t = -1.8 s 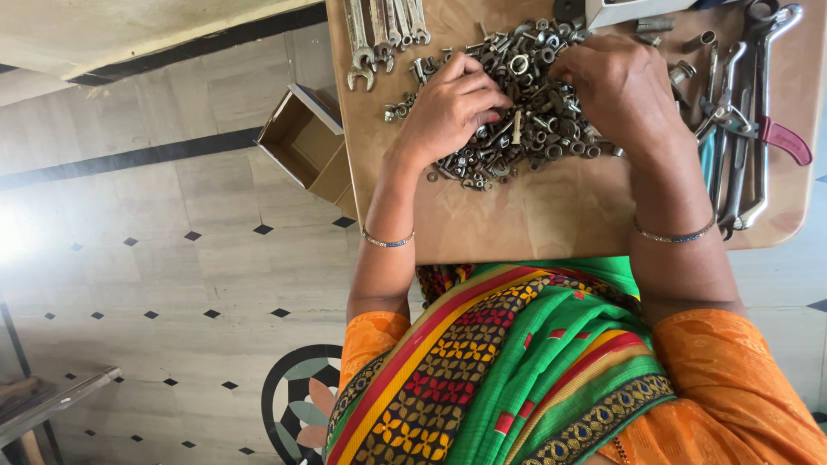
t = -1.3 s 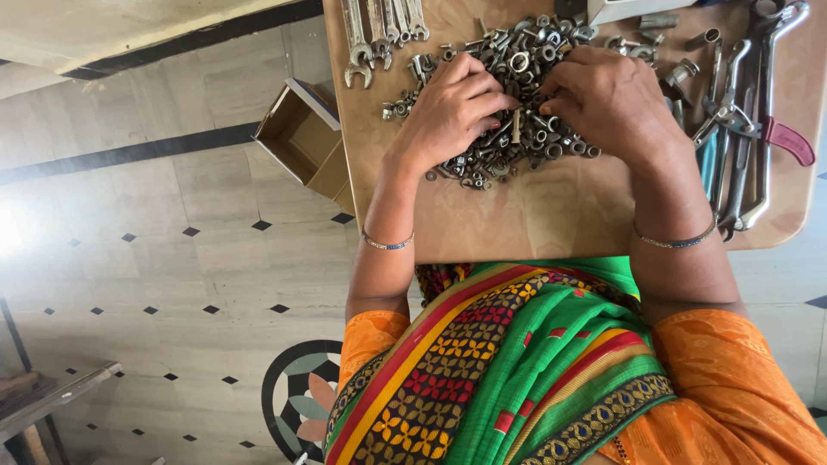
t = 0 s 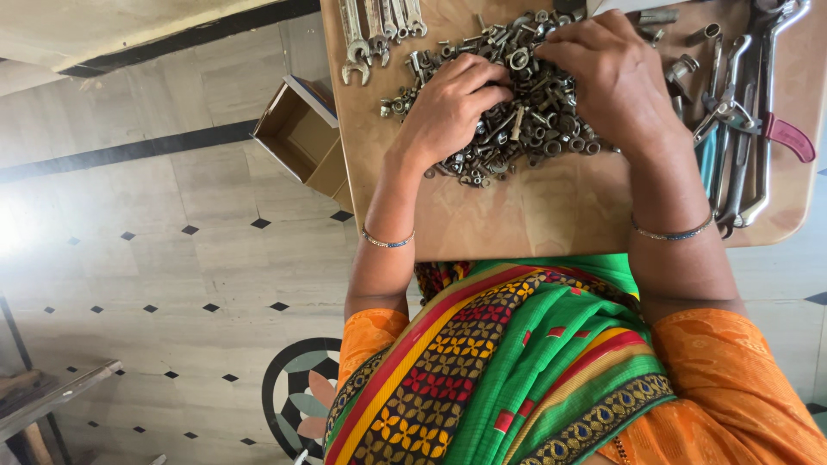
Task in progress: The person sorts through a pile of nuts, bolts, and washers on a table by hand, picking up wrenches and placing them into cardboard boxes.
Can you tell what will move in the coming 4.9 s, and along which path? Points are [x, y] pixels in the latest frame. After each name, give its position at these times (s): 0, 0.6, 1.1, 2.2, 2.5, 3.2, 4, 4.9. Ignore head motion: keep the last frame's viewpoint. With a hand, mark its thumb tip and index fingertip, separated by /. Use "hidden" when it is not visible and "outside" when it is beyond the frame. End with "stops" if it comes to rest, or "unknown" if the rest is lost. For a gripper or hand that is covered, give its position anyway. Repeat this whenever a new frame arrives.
left hand: [482, 100]/[502, 95] [479, 104]/[484, 115] [472, 86]/[499, 73] [475, 94]/[494, 89] [473, 94]/[496, 88] [520, 40]/[538, 18] [557, 51]/[577, 34] [535, 63]/[539, 47]
right hand: [590, 63]/[548, 50] [584, 87]/[553, 88] [562, 65]/[556, 62] [583, 77]/[587, 70] [657, 34]/[639, 23] [623, 81]/[638, 62] [642, 56]/[632, 52] [691, 33]/[667, 16]

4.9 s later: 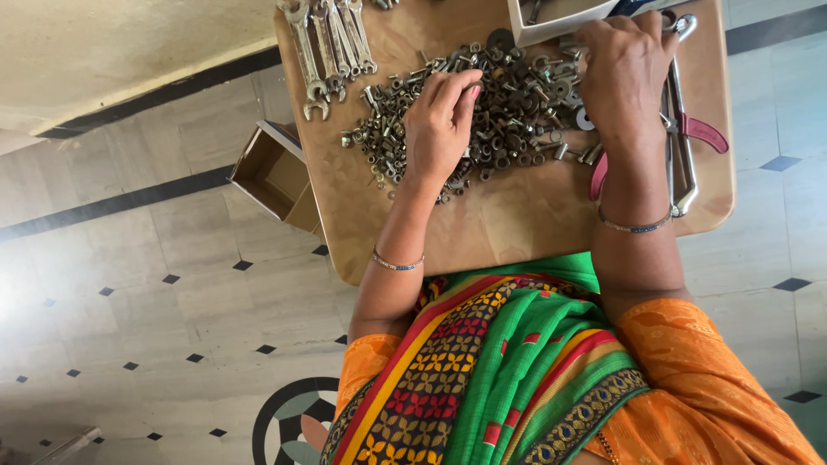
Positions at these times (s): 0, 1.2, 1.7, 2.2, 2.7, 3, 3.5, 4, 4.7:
shiny silver washer: hidden hidden hidden [478, 85] [398, 29] [402, 16] [394, 10] stops
left hand: [476, 87]/[477, 73] [476, 91]/[482, 72] [472, 104]/[482, 78] [476, 87]/[479, 71] [395, 27]/[392, 14] [397, 16]/[394, 0] [447, 75]/[451, 57] [459, 105]/[460, 84] [390, 51]/[389, 49]
right hand: [605, 54]/[584, 41] [581, 75]/[598, 69] [587, 66]/[584, 67] [487, 90]/[491, 83] [495, 78]/[494, 69] [512, 68]/[507, 59] [548, 58]/[539, 54] [540, 62]/[527, 57] [531, 64]/[523, 57]

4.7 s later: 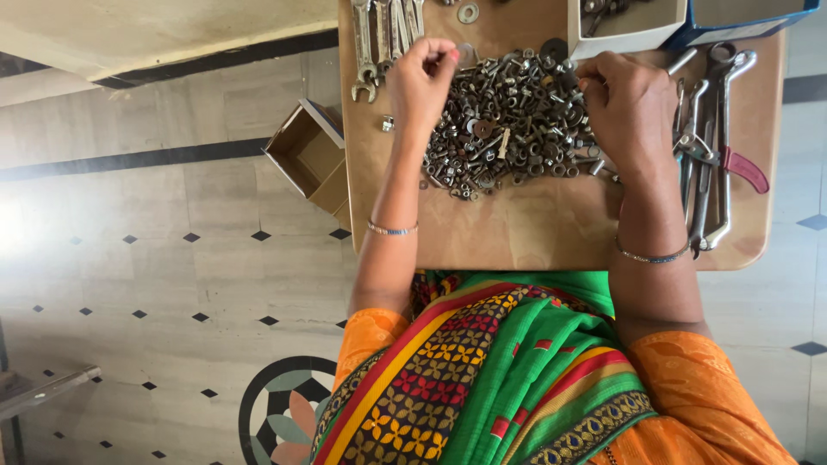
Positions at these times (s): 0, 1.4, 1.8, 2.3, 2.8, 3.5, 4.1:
dull brown washer: [465, 56] [468, 12] stops
left hand: [453, 49]/[452, 47] [469, 23]/[460, 4] [485, 40]/[478, 13] [538, 105]/[543, 90] [549, 126]/[559, 110] [549, 122]/[557, 106] [541, 110]/[545, 94]
right hand: [591, 81]/[584, 73] [597, 78]/[590, 74] [646, 68]/[635, 58] [642, 86]/[637, 78] [625, 86]/[621, 78] [605, 80]/[615, 71] [607, 75]/[612, 70]

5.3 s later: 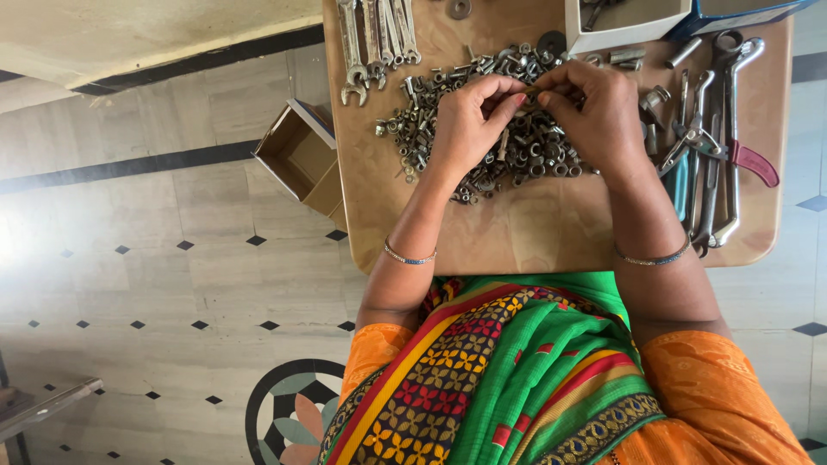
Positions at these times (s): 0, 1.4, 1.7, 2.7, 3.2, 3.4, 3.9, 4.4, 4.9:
brass washer: [531, 94] [450, 12] [449, 10] [457, 8] stops
left hand: [521, 98]/[521, 87] [435, 8]/[436, 5] [437, 7]/[438, 6] [465, 50]/[470, 39] [513, 124]/[530, 104] [511, 127]/[524, 112] [523, 125]/[517, 118] [513, 115]/[509, 107] [512, 111]/[511, 103]
right hand: [545, 97]/[543, 82] [553, 89]/[546, 75] [549, 90]/[544, 74] [584, 66]/[581, 49] [565, 93]/[552, 86] [576, 107]/[557, 103] [651, 75]/[635, 66] [635, 103]/[636, 94] [627, 103]/[632, 97]

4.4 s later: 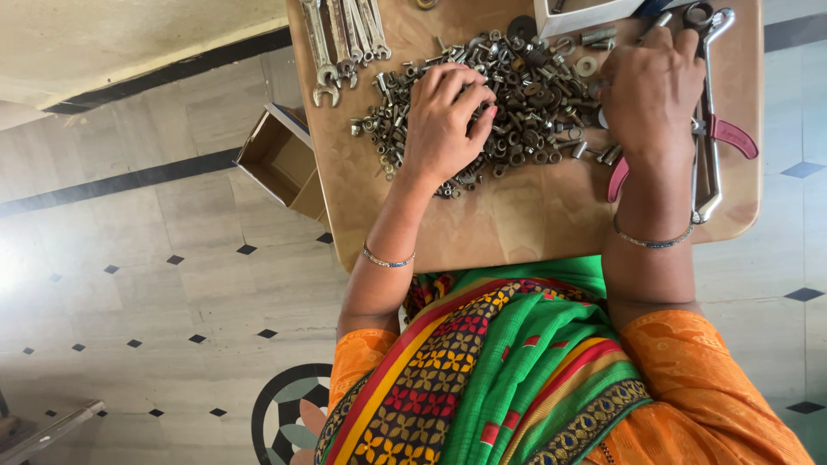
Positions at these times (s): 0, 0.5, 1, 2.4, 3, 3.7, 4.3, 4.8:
grey steel washer: hidden hidden [500, 91] outside stops
large black washer: [522, 28] [522, 28] [522, 28] [522, 28] [522, 28] [522, 28] [522, 28] [515, 52]
left hand: [491, 108]/[486, 100] [489, 103]/[488, 96] [490, 95]/[491, 78] outside outside [425, 10]/outside [501, 39]/[506, 9] [516, 74]/[523, 53]
right hand: [614, 85]/[614, 76] [606, 85]/[611, 79] [512, 93]/[515, 79] [524, 72]/[520, 62] [534, 64]/[534, 54] [546, 55]/[548, 45] [578, 38]/[576, 25] [576, 48]/[572, 33]

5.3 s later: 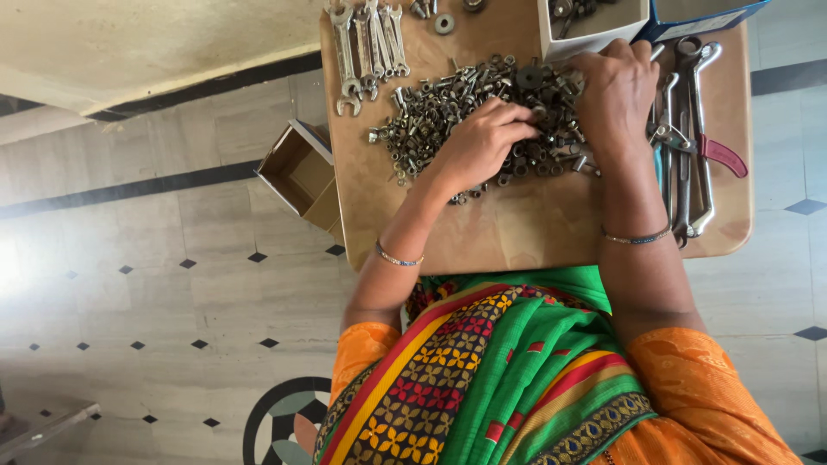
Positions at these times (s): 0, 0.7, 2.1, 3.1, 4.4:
left hand: [509, 138]/[530, 132] [509, 146]/[522, 141] [486, 135]/[489, 126] [484, 131]/[486, 117] [499, 131]/[496, 122]
right hand: [604, 79]/[574, 65] [587, 87]/[586, 79] [533, 110]/[542, 115] [562, 111]/[548, 99] [546, 110]/[544, 104]

